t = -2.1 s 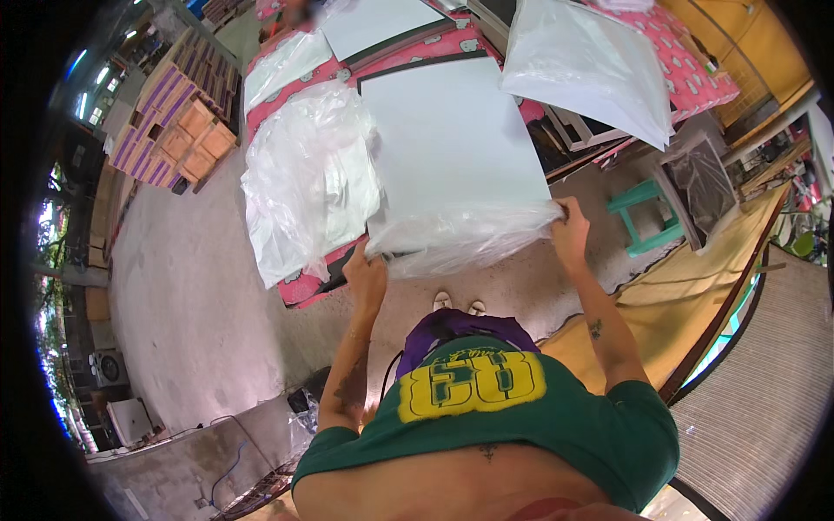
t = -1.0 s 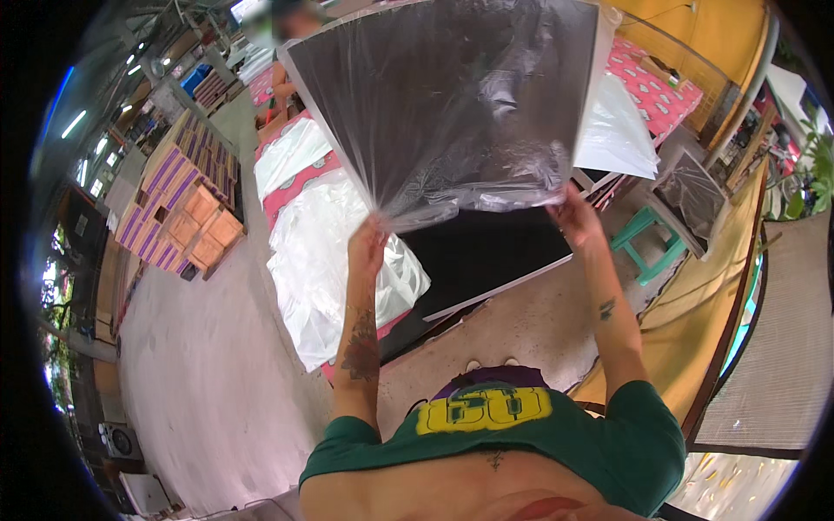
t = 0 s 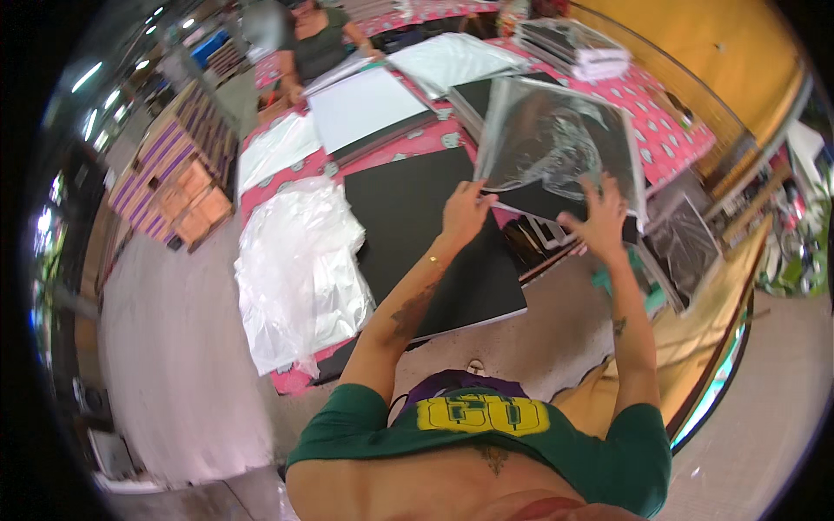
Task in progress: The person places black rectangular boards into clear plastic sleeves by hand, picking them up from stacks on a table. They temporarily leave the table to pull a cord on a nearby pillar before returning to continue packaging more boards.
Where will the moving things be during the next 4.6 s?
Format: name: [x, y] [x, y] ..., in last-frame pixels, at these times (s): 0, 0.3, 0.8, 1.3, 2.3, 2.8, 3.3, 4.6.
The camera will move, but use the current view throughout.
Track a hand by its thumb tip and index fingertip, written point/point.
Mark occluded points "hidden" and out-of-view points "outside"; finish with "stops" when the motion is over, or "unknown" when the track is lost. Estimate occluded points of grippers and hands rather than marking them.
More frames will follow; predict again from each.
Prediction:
black cord: hidden hidden hidden hidden [87, 394] [99, 452] hidden hidden
left hand: [493, 200]/[484, 183] [417, 220]/[408, 203] [139, 400]/[134, 398] [150, 500]/[147, 500] unknown
right hand: [576, 212]/[594, 183] [564, 210]/[565, 183] [354, 223]/[351, 199] [183, 420]/[179, 413] [95, 400]/[93, 405] unknown

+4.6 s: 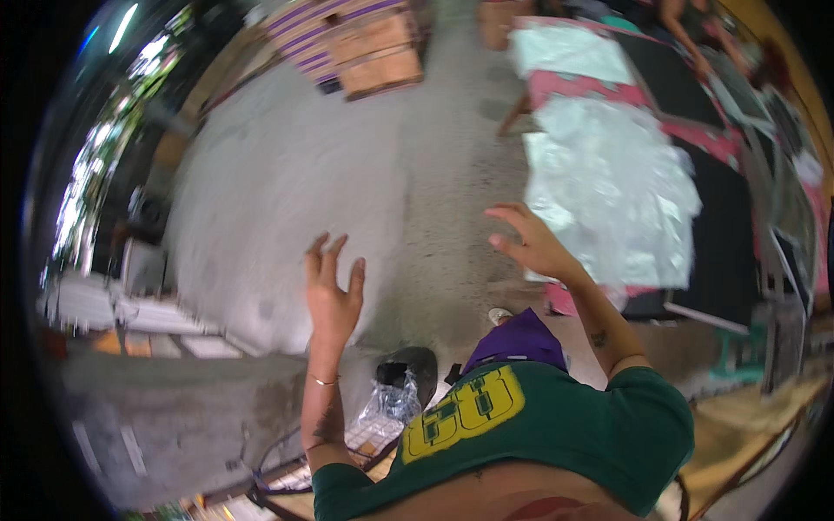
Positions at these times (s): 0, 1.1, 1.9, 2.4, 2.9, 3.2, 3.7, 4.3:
clear plastic sleeve: hidden [752, 248] [766, 293] [780, 329] [791, 307] [796, 309] [731, 333] [680, 348]
left hand: [362, 265]/[347, 239] [720, 232]/[723, 220] [717, 291]/[711, 276] [783, 294]/[782, 301] [753, 265]/[751, 262] [777, 307]/[787, 268] [686, 328]/[687, 317] [661, 280]/[664, 275]
right hand: [500, 241]/[497, 215] [793, 250]/[791, 225] [787, 329]/[789, 308] [802, 336]/[795, 321] [818, 331]/[814, 294] [806, 316]/[805, 290] [801, 338]/[785, 319] [707, 405]/[696, 395]

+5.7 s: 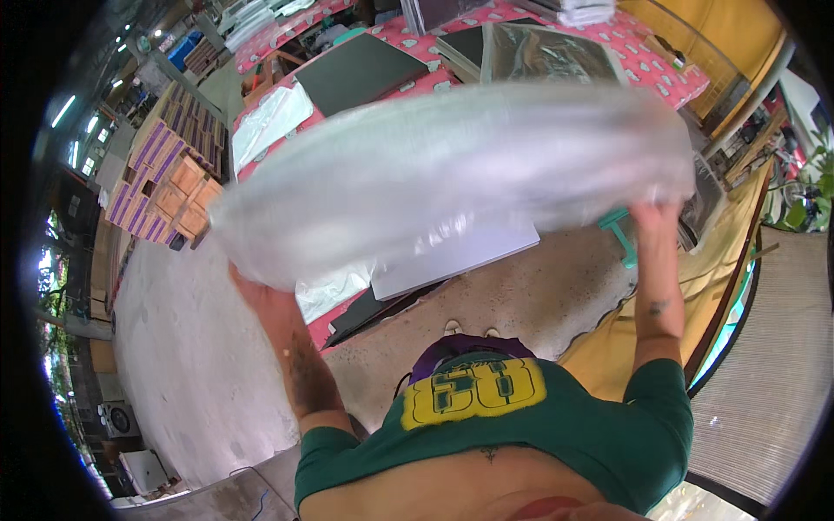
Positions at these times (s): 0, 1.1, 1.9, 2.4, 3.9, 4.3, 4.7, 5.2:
black and white board: [456, 176] [457, 81] [537, 78] [518, 80] [544, 85] stops
clear plastic sleeve: [456, 169] [458, 73] [535, 71] [514, 73] [542, 79] stops
clear plastic sleeve: hidden hidden hidden hidden [438, 207] [507, 202] [505, 247] [445, 251]
clear plastic sleeve: hidden hidden hidden hidden [380, 218] [270, 236] [262, 217] [289, 219]
left hand: [268, 241]/[251, 212] [363, 197]/[362, 206] [458, 121]/[459, 125] [287, 247]/[281, 251] [403, 209]/[402, 213] [169, 278]/[170, 275] [311, 236]/[306, 228] [371, 237]/[377, 231]
right hand: [650, 137]/[619, 116] [571, 166]/[565, 164] [601, 129]/[614, 111] [527, 123]/[535, 107] [489, 201]/[476, 202] [646, 174]/[640, 168] [560, 197]/[558, 188] [510, 217]/[495, 200]

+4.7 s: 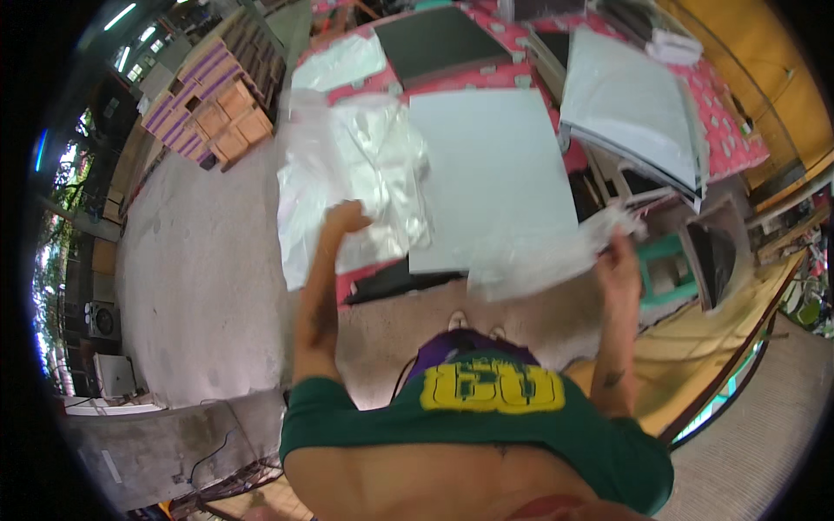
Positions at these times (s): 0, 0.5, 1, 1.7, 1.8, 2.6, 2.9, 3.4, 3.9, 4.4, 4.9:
black and white board: [493, 176] [493, 176] [493, 176] [493, 176] [493, 176] [493, 176] [504, 183] [508, 148] [533, 70] [547, 83] [633, 102]
clear plastic sleeve: [554, 257] [503, 243] [524, 244] [569, 270] [507, 294] [489, 292] [494, 281] [505, 124] [532, 59] [541, 88] [634, 91]
clear plastic sleeve: [317, 154] [353, 163] hidden hidden hidden hidden hidden hidden hidden hidden hidden
left hand: [363, 187]/[360, 177] [433, 207]/[441, 203] [489, 212]/[512, 205] [422, 289]/[421, 280] [409, 270]/[417, 271] [404, 284]/[398, 268] [414, 280]/[408, 259] [289, 144]/[308, 120] [381, 97]/[392, 92] [439, 150]/[443, 151] [546, 102]/[550, 104]
right hand: [620, 226]/[619, 217] [578, 231]/[565, 210] [589, 234]/[593, 223] [670, 227]/[652, 213] [623, 284]/[607, 270] [582, 278]/[589, 252] [581, 272]/[590, 248] [702, 196]/[691, 172] [666, 128]/[658, 116] [619, 180]/[617, 174] [690, 165]/[688, 165]

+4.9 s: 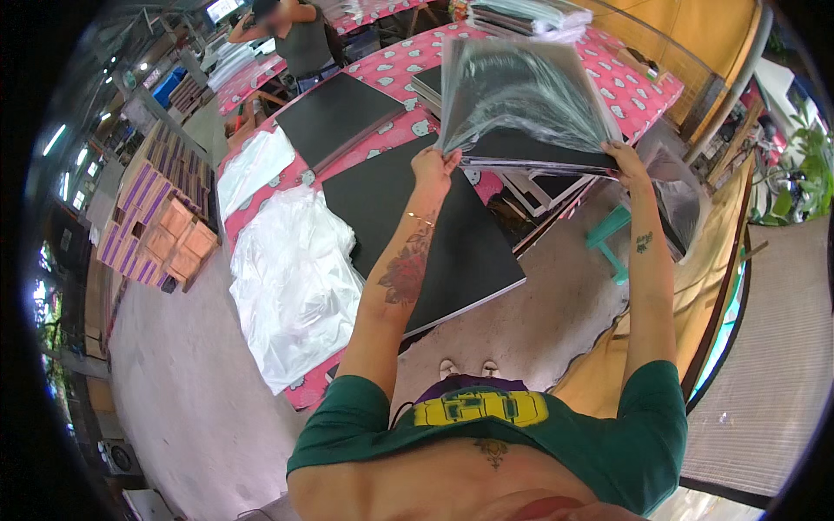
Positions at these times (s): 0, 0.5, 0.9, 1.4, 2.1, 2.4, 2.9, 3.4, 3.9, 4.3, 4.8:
black and white board: [437, 241] [437, 241] [437, 241] [437, 241] [437, 241] [437, 241] [437, 241] [437, 241] [437, 241] [437, 241] [427, 257]
clear plastic sleeve: hidden hidden [335, 293] [377, 307] [371, 285] [422, 258] [416, 273] [454, 267] [423, 342] [454, 337] [446, 345]
left hand: [443, 143]/[448, 143] [317, 240]/[303, 230] [366, 283]/[360, 273] [315, 289]/[309, 274] [257, 252]/[281, 260] [332, 273]/[327, 244] [309, 246]/[326, 227] [344, 310]/[357, 296] [339, 342]/[358, 337] [372, 348]/[368, 338] [359, 359]/[353, 334]
right hand: [606, 141]/[604, 141] [559, 173]/[566, 153] [377, 263]/[374, 231] [430, 246]/[415, 235] [502, 260]/[481, 247] [530, 207]/[490, 178] [565, 204]/[524, 173] [591, 220]/[538, 194] [565, 291]/[538, 289] [538, 299]/[529, 278] [554, 291]/[541, 269]

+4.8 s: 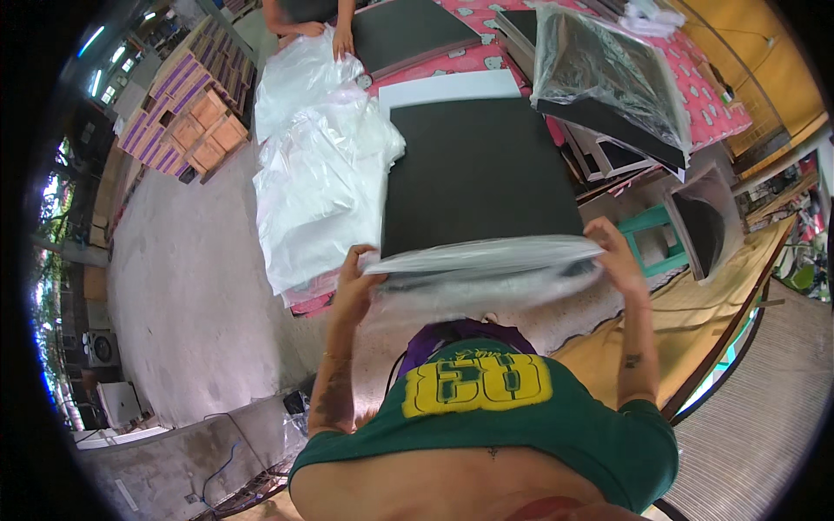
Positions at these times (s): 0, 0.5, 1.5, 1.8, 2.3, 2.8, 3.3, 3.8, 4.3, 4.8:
black and white board: [480, 182] [481, 58] [512, 67] [605, 74] stops
clear plastic sleeve: [482, 276] [483, 29] [513, 59] [606, 68] stops
clear plastic sleeve: hidden hidden hidden hidden hidden hidden [360, 225] [417, 248] [444, 221] [479, 225]
left hand: [378, 273]/[377, 245] [327, 90]/[328, 75] [431, 132]/[426, 126] [502, 90]/[505, 96] [477, 146]/[473, 136] [321, 214]/[318, 211] [348, 209]/[344, 214] [404, 196]/[400, 201] [377, 192]/[376, 197] [334, 197]/[340, 202]
right hand: [594, 255]/[587, 229] [658, 79]/[650, 68] [596, 152]/[600, 152] [666, 133]/[664, 135] [593, 131]/[603, 116] [451, 188]/[450, 168] [391, 191]/[392, 174] [425, 274]/[416, 288] [497, 209]/[480, 203] [567, 189]/[563, 192]

